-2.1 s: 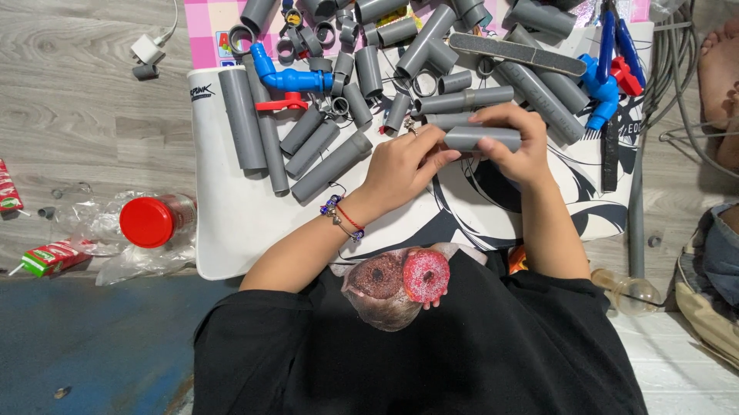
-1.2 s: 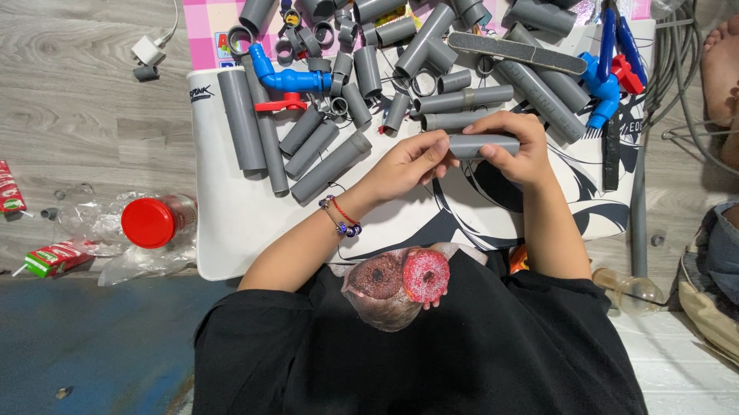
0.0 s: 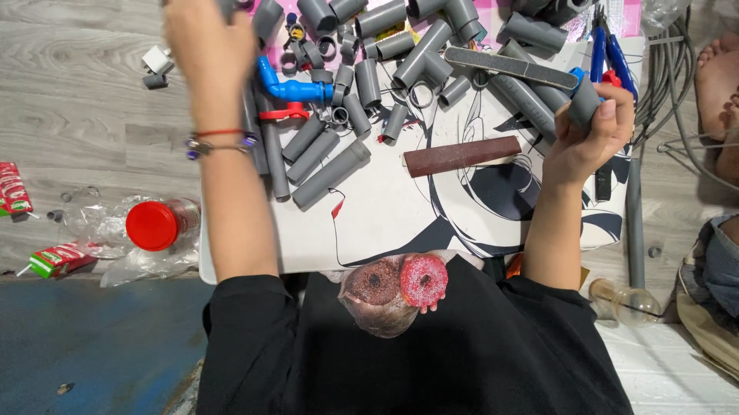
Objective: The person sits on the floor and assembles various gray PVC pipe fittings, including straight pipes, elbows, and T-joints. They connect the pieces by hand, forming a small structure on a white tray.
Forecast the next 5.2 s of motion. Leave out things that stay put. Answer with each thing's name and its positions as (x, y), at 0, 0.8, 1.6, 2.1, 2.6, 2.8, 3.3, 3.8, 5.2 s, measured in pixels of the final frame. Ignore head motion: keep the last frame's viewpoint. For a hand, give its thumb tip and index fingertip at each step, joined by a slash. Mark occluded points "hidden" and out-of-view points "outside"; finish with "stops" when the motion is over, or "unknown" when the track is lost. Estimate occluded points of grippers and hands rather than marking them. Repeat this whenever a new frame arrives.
gray PVC pipe with angled cut end: (583, 104) (580, 105) (490, 148) (488, 149) (464, 160) (481, 153) (486, 137) (470, 151) (468, 151)
long gray PVC pipe with socket: (224, 12) (221, 27) (214, 46) stops
long gray PVC pipe: hidden (244, 30) (235, 44) stops
reddish-brown sandpaper roll: (462, 156) (462, 156) (462, 156) (453, 156) (447, 152) (447, 157) (455, 154) hidden hidden
left hand: (229, 17)/(217, 9) (233, 34)/(219, 5) (419, 167)/(411, 148) (438, 174)/(423, 156) (439, 176)/(423, 158) (439, 180)/(423, 161) (460, 164)/(448, 122) (456, 142)/(469, 124) (444, 141)/(462, 133)
right hand: (610, 104)/(589, 99) (604, 104)/(585, 98) (473, 159)/(475, 138) (476, 153)/(479, 136) (449, 166)/(449, 150) (469, 159)/(471, 140) (488, 142)/(482, 105) (468, 155)/(464, 130) (463, 159)/(462, 135)

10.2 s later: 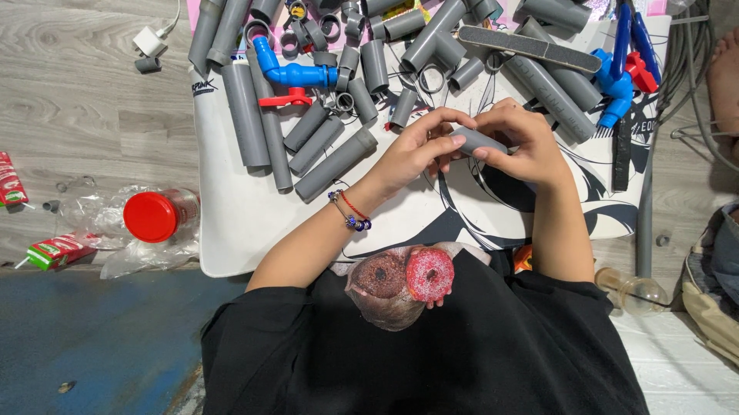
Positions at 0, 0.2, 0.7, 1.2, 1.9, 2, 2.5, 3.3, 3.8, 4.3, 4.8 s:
gray PVC pipe with angled cut end: (479, 143) (479, 143) (483, 140) (503, 137) (496, 139) (495, 140) (472, 150) (491, 141) (493, 141) (498, 143) (489, 142)
left hand: (461, 138)/(472, 123) (460, 139)/(472, 123) (459, 130)/(475, 119) (467, 145)/(470, 105) (458, 130)/(459, 120) (459, 130)/(460, 120) (460, 132)/(462, 120) (467, 140)/(486, 121) (469, 147)/(487, 120) (444, 122)/(461, 113) (450, 127)/(464, 120)
right hand: (471, 151)/(471, 126) (470, 151)/(471, 126) (474, 147)/(475, 122) (486, 145)/(490, 124) (481, 146)/(484, 131) (479, 148)/(482, 133) (464, 154)/(466, 141) (489, 138)/(484, 124) (491, 137)/(485, 123) (497, 128)/(503, 135) (483, 131)/(497, 136)

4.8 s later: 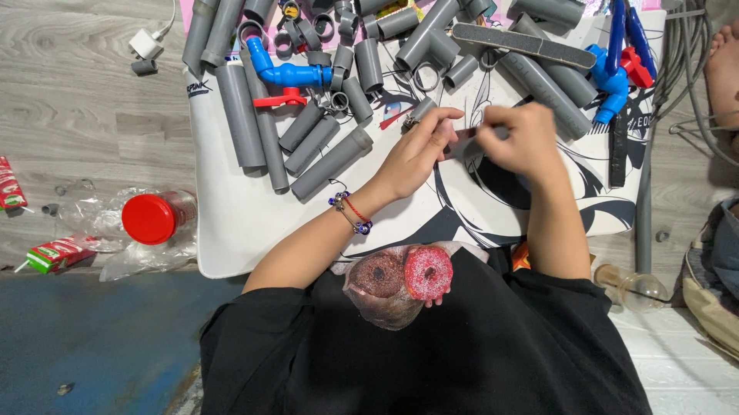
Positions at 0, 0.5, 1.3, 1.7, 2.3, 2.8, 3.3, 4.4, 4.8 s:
reddish-brown sandpaper roll: (461, 142) (458, 142) (459, 151) (460, 152) (465, 153) (465, 154) (469, 152) stops
left hand: (445, 126)/(459, 119) (445, 126)/(460, 119) (452, 130)/(461, 120) (452, 132)/(462, 120) (457, 136)/(466, 121) (457, 139)/(462, 124) (457, 136)/(462, 122) (457, 136)/(463, 120) (464, 147)/(468, 111)
right hand: (479, 129)/(493, 135) (476, 132)/(488, 139) (487, 120)/(492, 129) (491, 118)/(495, 127) (492, 119)/(498, 127) (494, 119)/(497, 129) (502, 118)/(505, 125) (494, 117)/(497, 123) (497, 108)/(491, 110)

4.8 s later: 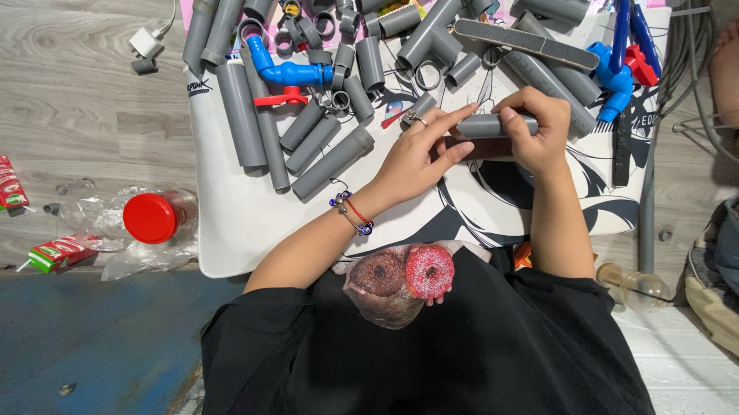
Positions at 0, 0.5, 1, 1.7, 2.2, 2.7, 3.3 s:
left hand: (467, 146)/(470, 110) (465, 139)/(464, 115) (463, 136)/(449, 128) (468, 138)/(474, 111) (460, 127)/(483, 117) (460, 132)/(487, 116) (459, 135)/(485, 122)
right hand: (499, 106)/(494, 109) (497, 119)/(490, 113) (497, 125)/(489, 112) (498, 131)/(487, 116) (496, 138)/(486, 122) (501, 135)/(490, 123) (500, 133)/(488, 123)

